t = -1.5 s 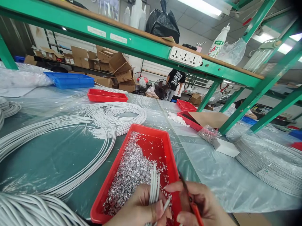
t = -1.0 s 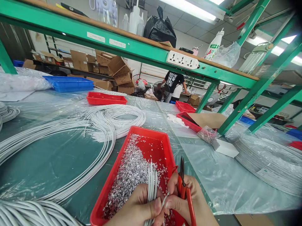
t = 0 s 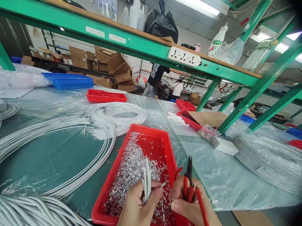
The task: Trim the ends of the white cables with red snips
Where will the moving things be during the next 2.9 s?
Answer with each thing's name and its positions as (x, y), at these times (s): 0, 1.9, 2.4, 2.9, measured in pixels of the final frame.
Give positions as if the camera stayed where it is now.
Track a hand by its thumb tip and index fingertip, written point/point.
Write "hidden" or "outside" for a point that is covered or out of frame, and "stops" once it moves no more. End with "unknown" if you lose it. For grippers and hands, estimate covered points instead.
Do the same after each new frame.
red-handled snips: (190, 187) hidden hidden (182, 180)
bundle of white cables: (147, 185) (153, 186) (150, 185) (152, 184)
left hand: (165, 186)/(163, 190) (170, 195)/(164, 198) (161, 197)/(162, 198) (168, 196)/(162, 198)

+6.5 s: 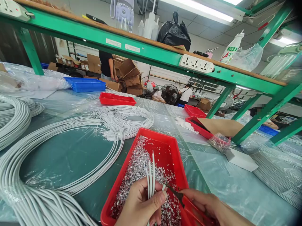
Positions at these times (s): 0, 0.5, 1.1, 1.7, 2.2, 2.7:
red-handled snips: hidden hidden (194, 204) (193, 214) (204, 212) (194, 186)
bundle of white cables: (151, 185) (153, 186) (156, 193) (155, 199) (157, 199) (158, 190)
left hand: (166, 189)/(158, 190) (169, 195)/(160, 198) (177, 205)/(167, 204) (172, 201)/(167, 209) (179, 212)/(173, 219) (173, 196)/(169, 203)

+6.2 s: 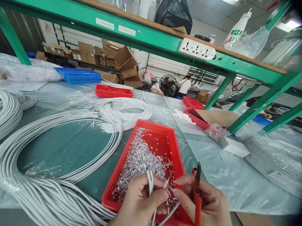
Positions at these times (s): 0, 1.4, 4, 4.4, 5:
red-handled snips: (198, 195) (193, 194) hidden (199, 189) (191, 193)
bundle of white cables: (151, 187) (157, 192) (153, 184) (155, 184) (154, 188)
left hand: (171, 188)/(165, 190) (176, 195)/(174, 209) (163, 183)/(163, 191) (169, 180)/(170, 190) (171, 185)/(171, 193)
right hand: (170, 189)/(172, 188) (170, 207)/(176, 187) unknown

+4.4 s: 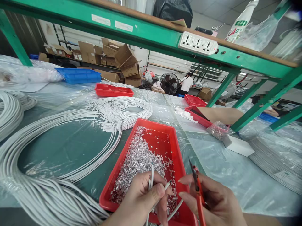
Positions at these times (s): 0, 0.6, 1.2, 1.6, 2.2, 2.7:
red-handled snips: (198, 190) (190, 195) (186, 197) (190, 200) (184, 197) (190, 189)
bundle of white cables: (151, 185) (151, 189) (150, 189) (151, 189) (152, 188) (155, 193)
left hand: (165, 181)/(167, 192) (168, 186)/(168, 194) (168, 189)/(167, 195) (170, 191)/(168, 198) (164, 183)/(162, 190) (178, 197)/(178, 209)
right hand: (173, 193)/(177, 192) (168, 187)/(173, 196) (170, 189)/(174, 201) (169, 189)/(174, 198) (168, 192)/(175, 204) (171, 202)/(175, 189)

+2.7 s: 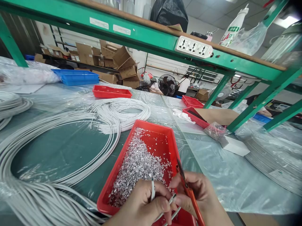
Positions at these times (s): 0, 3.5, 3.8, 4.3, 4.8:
red-handled snips: (188, 190) hidden (201, 193) (199, 192) (198, 202)
bundle of white cables: (153, 195) (147, 191) (157, 198) (161, 204) (158, 198)
left hand: (176, 198)/(175, 210) (161, 185)/(160, 193) (175, 202)/(169, 207) (176, 211)/(175, 221) (166, 196)/(169, 208)

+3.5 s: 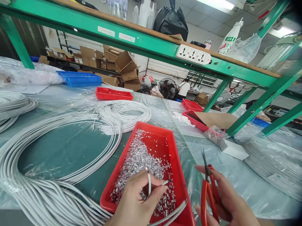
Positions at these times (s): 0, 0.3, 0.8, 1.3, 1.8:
red-handled snips: hidden (200, 189) (198, 186) (197, 197) (190, 201)
bundle of white cables: (150, 188) (159, 193) (163, 198) (160, 193) (159, 190)
left hand: (163, 182)/(162, 190) (176, 196)/(170, 203) (177, 203)/(176, 215) (167, 191)/(170, 203) (172, 187)/(170, 196)

